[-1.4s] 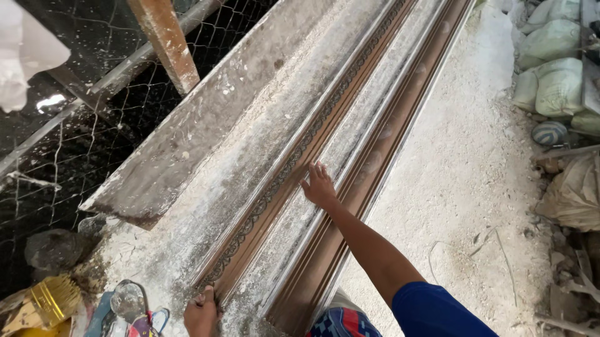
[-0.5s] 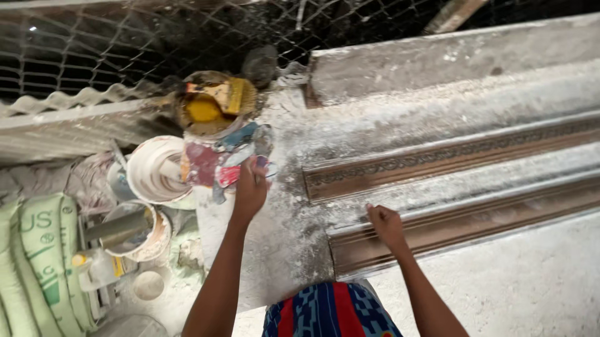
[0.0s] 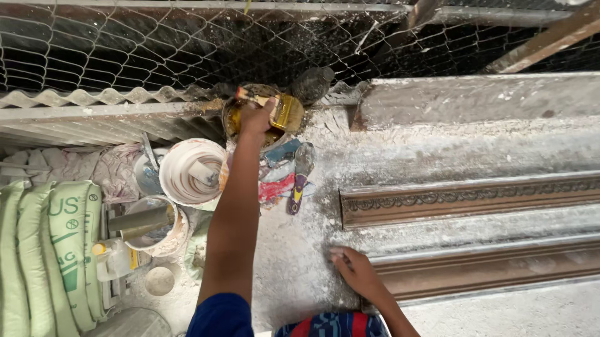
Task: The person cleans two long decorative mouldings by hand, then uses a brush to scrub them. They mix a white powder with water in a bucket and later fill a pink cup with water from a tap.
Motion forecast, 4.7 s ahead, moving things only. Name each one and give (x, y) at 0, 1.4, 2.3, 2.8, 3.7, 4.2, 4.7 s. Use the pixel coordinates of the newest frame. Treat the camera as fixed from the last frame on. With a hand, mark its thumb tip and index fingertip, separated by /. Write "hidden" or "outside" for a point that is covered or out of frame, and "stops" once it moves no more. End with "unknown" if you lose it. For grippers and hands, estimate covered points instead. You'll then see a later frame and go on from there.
paintbrush with yellow bristles and black-tipped handle: (270, 107) (240, 116) (456, 305) outside outside outside outside
left hand: (272, 96)/(263, 100) (247, 120)/(247, 115) (459, 323)/(466, 322) outside outside outside outside
right hand: (336, 260)/(332, 250) (367, 259)/(360, 252) (463, 333)/(458, 321) outside outside outside outside

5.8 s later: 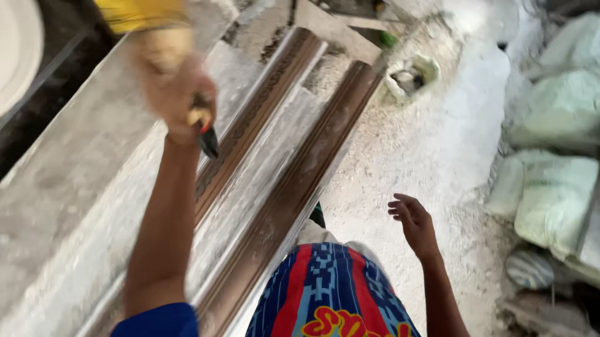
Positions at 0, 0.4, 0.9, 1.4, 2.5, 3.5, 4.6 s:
paintbrush with yellow bristles and black-tipped handle: (178, 75) (51, 328) outside outside outside outside outside
left hand: (196, 55)/(189, 41) (85, 314)/(67, 318) outside outside outside outside outside
right hand: (400, 205)/(395, 197) (339, 273)/(333, 262) outside outside outside outside outside

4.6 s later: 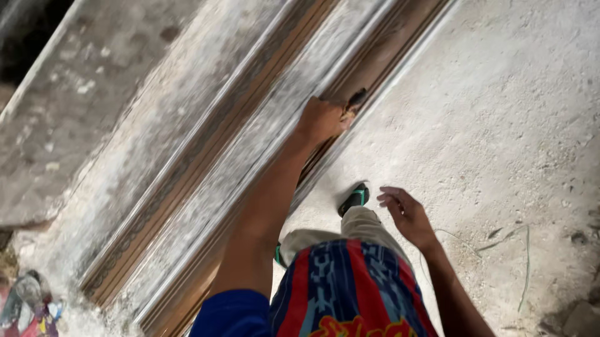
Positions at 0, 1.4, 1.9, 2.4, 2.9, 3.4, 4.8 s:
paintbrush with yellow bristles and black-tipped handle: (348, 110) outside outside outside outside (388, 13) (176, 297)
left hand: (353, 114)/(337, 114) outside outside outside outside (393, 13)/(374, 6) (182, 296)/(159, 291)
right hand: (386, 199)/(381, 190) outside outside outside outside outside (265, 162)/(263, 163)

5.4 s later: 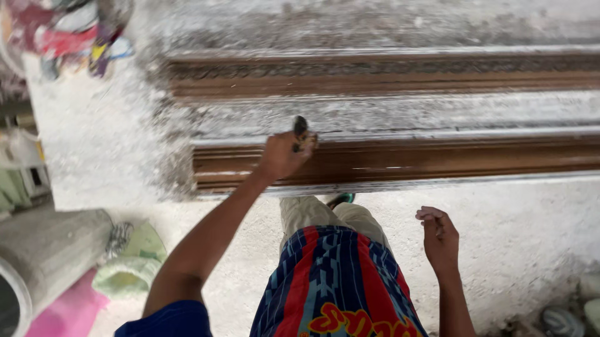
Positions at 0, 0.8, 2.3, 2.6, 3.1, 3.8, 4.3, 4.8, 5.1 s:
paintbrush with yellow bristles and black-tipped handle: (303, 139) (539, 116) outside outside outside (549, 130) (403, 126) (237, 146) (168, 141)
left hand: (310, 147)/(305, 139) (548, 126)/(538, 117) outside outside outside (560, 129)/(543, 124) (410, 129)/(397, 132) (243, 140)/(239, 151) (175, 141)/(154, 119)
right hand: (429, 216)/(423, 210) (567, 266)/(563, 258) outside outside outside outside (508, 116)/(501, 107) (409, 101)/(399, 97) (390, 111)/(387, 104)

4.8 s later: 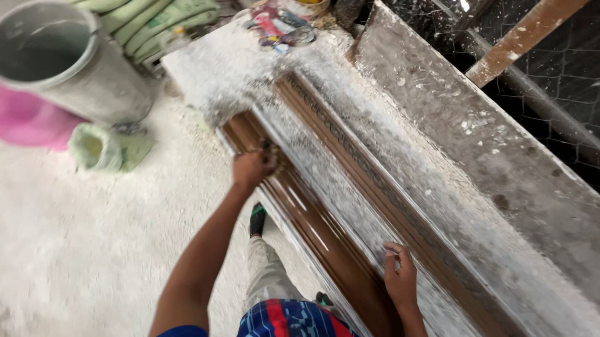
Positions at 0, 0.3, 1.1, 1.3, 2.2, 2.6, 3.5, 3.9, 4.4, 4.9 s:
paintbrush with yellow bristles and black-tipped handle: (268, 154) (245, 108) (262, 101) (258, 86) (412, 273) outside outside outside outside outside
left hand: (275, 154)/(266, 158) (247, 113)/(255, 93) (262, 104)/(277, 110) (258, 86)/(272, 94) (400, 266)/(415, 272) outside outside outside outside outside
right hand: (389, 253)/(386, 244) (372, 251)/(375, 247) (361, 264)/(398, 291) (361, 264)/(400, 291) (366, 261)/(382, 267) outside outside outside outside outside

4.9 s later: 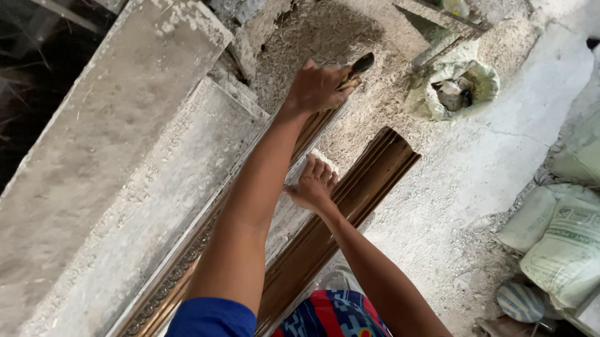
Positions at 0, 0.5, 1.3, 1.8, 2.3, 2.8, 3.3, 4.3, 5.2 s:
paintbrush with yellow bristles and black-tipped handle: (349, 77) (313, 51) (212, 173) (150, 249) (86, 327) outside outside outside outside
left hand: (361, 82)/(358, 64) (328, 40)/(323, 39) (222, 177)/(210, 168) (161, 254)/(147, 245) (96, 333)/(85, 324) outside outside outside outside
right hand: (284, 189)/(313, 153) (282, 185)/(311, 145) (298, 275)/(296, 265) outside outside outside outside outside outside

